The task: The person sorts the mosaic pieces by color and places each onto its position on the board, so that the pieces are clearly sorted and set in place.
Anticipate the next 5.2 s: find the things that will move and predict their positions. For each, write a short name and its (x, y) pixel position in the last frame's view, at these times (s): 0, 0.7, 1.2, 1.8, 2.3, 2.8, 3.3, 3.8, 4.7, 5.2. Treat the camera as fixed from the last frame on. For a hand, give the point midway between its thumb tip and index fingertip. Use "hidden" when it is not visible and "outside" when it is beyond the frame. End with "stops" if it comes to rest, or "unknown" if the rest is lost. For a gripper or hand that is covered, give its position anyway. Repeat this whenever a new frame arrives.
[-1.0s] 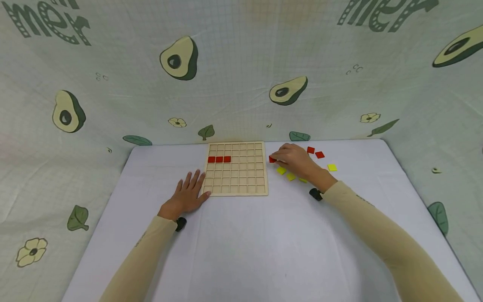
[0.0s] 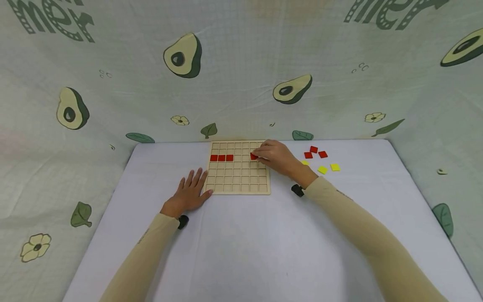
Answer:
red square mosaic tile: (254, 157) (242, 157) stops
right hand: (256, 157) (242, 158) (239, 159) (239, 160) (238, 160) (240, 160) (263, 154) (302, 153) (314, 157) (313, 158)

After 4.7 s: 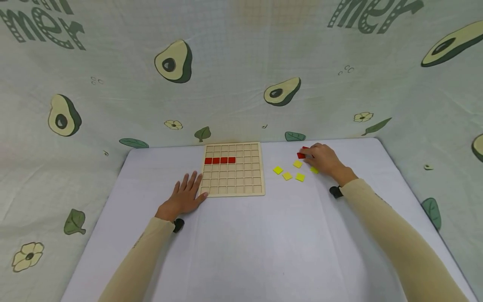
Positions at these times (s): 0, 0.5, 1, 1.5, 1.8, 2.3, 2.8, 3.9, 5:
red square mosaic tile: (301, 155) (301, 156) (302, 157) (302, 159) (302, 159) (295, 158) (279, 159) (250, 160) (239, 159)
right hand: (306, 157) (306, 158) (308, 160) (308, 161) (307, 160) (300, 159) (283, 160) (253, 160) (241, 160)

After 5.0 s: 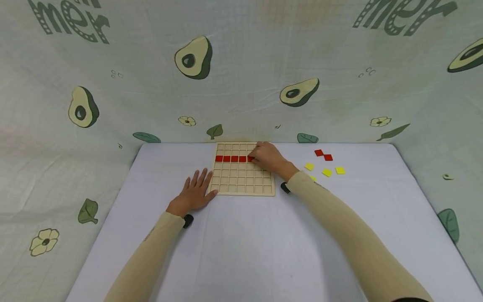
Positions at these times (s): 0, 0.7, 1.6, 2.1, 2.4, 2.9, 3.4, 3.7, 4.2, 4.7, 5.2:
red square mosaic tile: (328, 158) (328, 158) (328, 158) (328, 158) (328, 158) (328, 158) (328, 157) (328, 158) (327, 159) (315, 154) (296, 153)
right hand: (252, 159) (251, 161) (281, 159) (305, 158) (320, 157) (332, 157) (333, 159) (333, 159) (332, 159) (321, 156) (300, 154)

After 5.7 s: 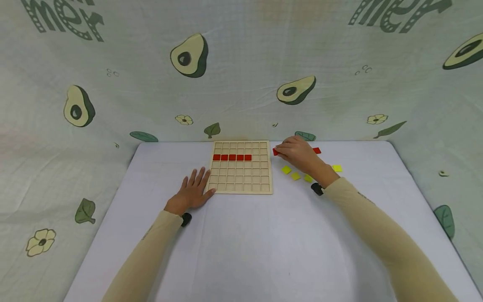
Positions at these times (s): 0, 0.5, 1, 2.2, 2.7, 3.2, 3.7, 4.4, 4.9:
red square mosaic tile: (275, 152) (262, 153) (258, 156) stops
right hand: (279, 153) (265, 153) (259, 157) (257, 159) (257, 159) (271, 154) (300, 152) (319, 152) (321, 151)

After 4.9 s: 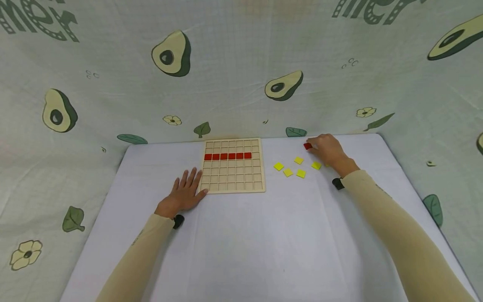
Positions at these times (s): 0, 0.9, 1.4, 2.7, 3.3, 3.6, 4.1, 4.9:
red square mosaic tile: (308, 146) (307, 144) (307, 146) (307, 146) (299, 144) (293, 145) (283, 147) (267, 151)
right hand: (312, 146) (307, 145) (309, 147) (310, 147) (303, 146) (296, 147) (286, 148) (268, 151)

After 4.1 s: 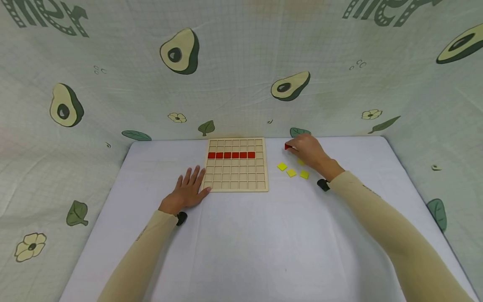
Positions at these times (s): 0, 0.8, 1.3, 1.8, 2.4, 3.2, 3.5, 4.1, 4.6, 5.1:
red square mosaic tile: (288, 147) (271, 151) (263, 151) (260, 153) stops
right hand: (290, 148) (272, 151) (263, 152) (260, 153) (259, 155) (262, 155) (276, 154) (304, 165) (310, 173) (309, 177)

